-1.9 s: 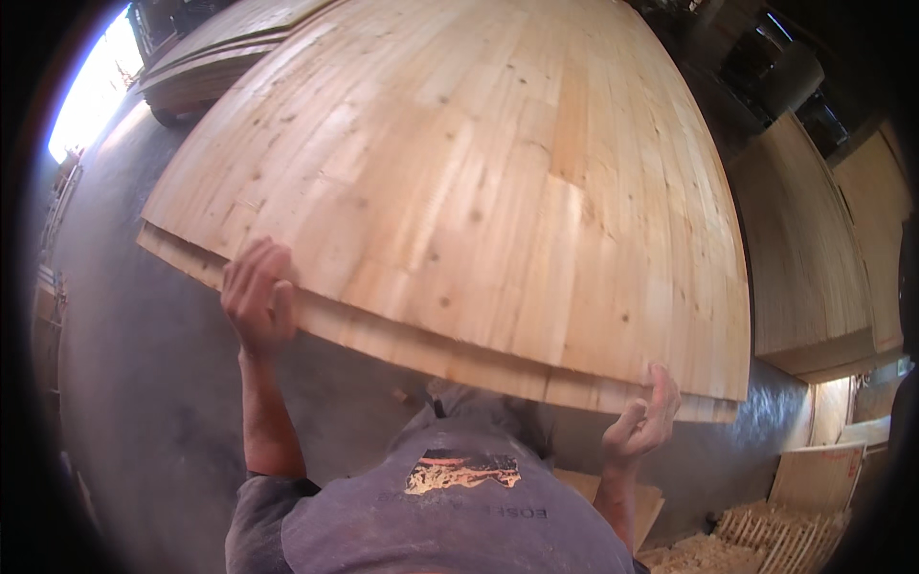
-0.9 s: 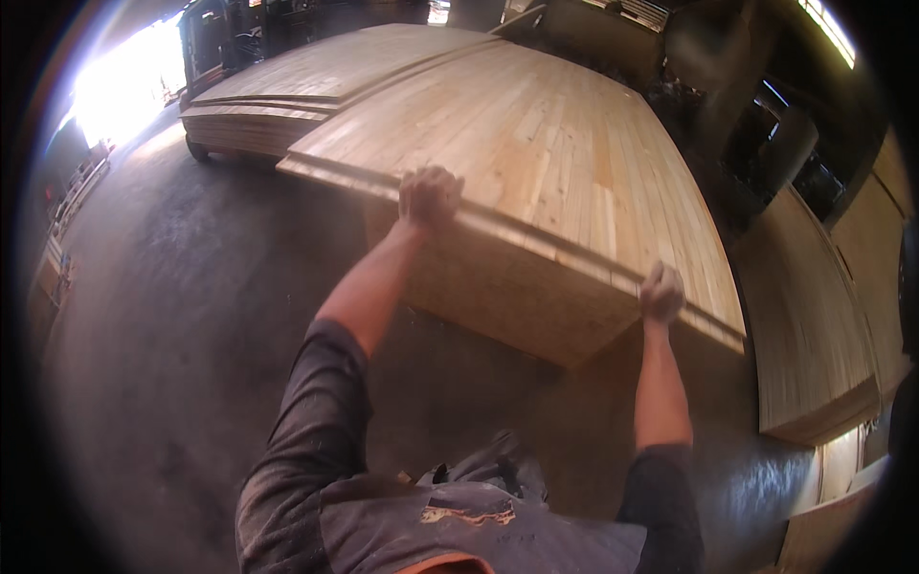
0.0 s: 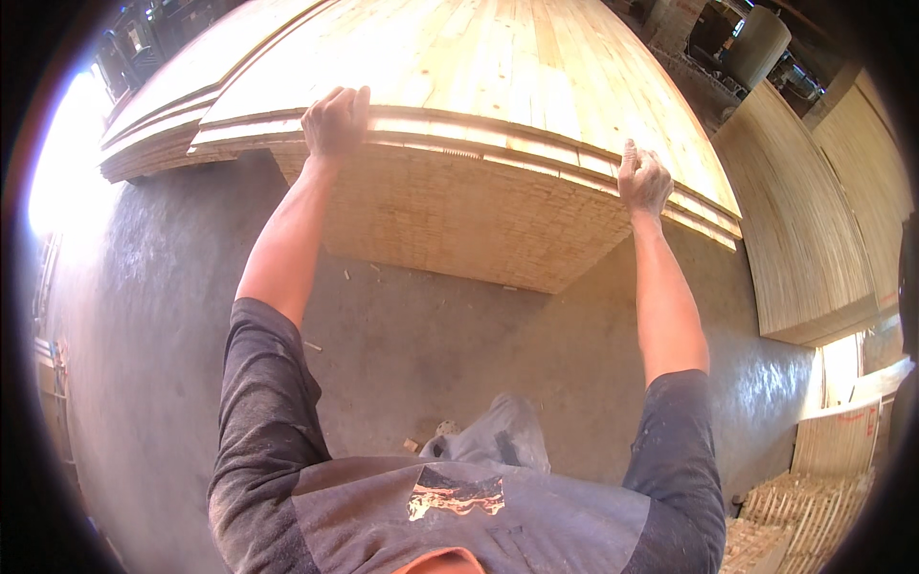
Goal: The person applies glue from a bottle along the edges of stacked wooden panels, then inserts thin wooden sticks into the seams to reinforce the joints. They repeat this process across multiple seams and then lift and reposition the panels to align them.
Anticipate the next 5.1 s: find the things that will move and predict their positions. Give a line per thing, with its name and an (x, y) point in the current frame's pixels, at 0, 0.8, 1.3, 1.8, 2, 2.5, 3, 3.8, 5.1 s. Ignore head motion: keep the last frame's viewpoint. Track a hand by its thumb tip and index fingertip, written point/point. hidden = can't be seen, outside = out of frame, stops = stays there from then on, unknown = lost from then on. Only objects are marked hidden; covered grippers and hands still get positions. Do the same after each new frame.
large light wooden panels: (495, 57) (458, 57) (486, 36) (457, 35) (453, 40) (474, 36) (476, 53) (477, 97) (459, 73)
left hand: (365, 91)/(355, 110) (392, 128)/(378, 101) (411, 80)/(408, 62) (266, 66)/(251, 71) (253, 81)/(240, 89) (231, 97)/(228, 98) (211, 109)/(207, 113) (162, 151)/(155, 155) (195, 120)/(192, 116)
right hand: (628, 144)/(629, 161) (594, 157)/(612, 134) (601, 102)/(605, 98) (720, 153)/(732, 162) (716, 159)/(724, 171) (717, 155)/(725, 166) (719, 152)/(725, 169) (736, 199)/(744, 225) (738, 184)/(744, 198)

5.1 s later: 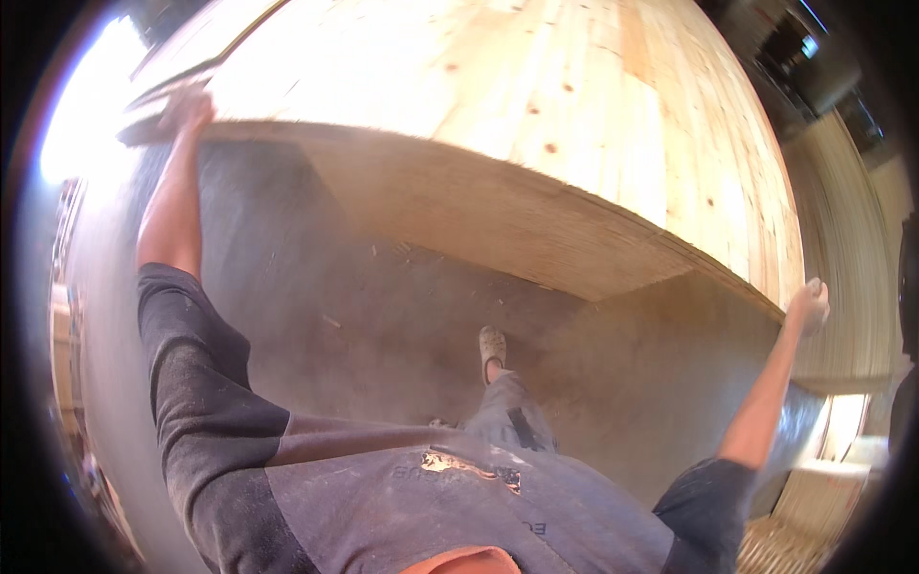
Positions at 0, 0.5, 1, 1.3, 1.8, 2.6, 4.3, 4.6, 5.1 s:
large light wooden panels: (538, 79) (485, 61) (523, 67) (526, 75) (526, 60) (459, 30) (365, 45) stops
left hand: (206, 96)/(203, 90) (319, 94)/(326, 107) (347, 84)/(343, 99) (348, 81)/(343, 98) (351, 80)/(346, 92) (353, 90)/(350, 96) (859, 316)/(850, 300) (789, 182)/(784, 179) (726, 56)/(723, 60)
right hand: (814, 273)/(812, 284) (759, 262)/(759, 241) (747, 226)/(741, 214) (748, 225)/(739, 215) (744, 223)/(739, 212) (747, 222)/(746, 211) (801, 225)/(796, 224) (778, 202)/(772, 203) (729, 43)/(728, 46)

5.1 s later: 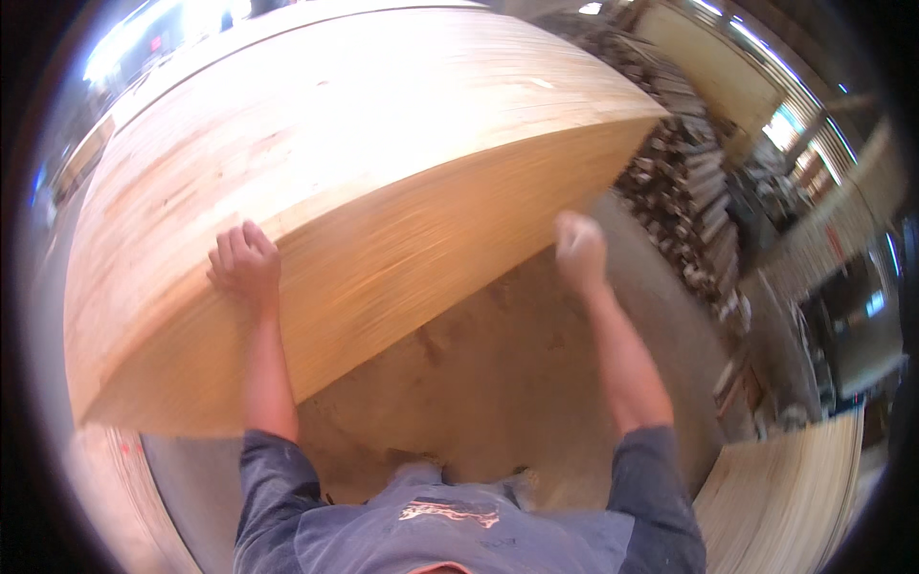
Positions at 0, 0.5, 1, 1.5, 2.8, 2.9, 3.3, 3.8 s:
large light wooden panels: (345, 115) (330, 130) (385, 101) (340, 100) (523, 69) stops
left hand: (248, 226)/(248, 235) (255, 225)/(253, 227) (359, 171)/(355, 173) (355, 173)/(350, 180) (569, 120)/(565, 110) (591, 115)/(589, 106) (585, 121)/(574, 112) (591, 132)/(579, 135)
right hand: (560, 228)/(562, 235) (558, 125)/(550, 125) (582, 116)/(578, 110) (573, 114)/(573, 108) (668, 133)/(667, 133) (667, 120)/(666, 121) (652, 102)/(652, 102) (670, 101)/(667, 102)

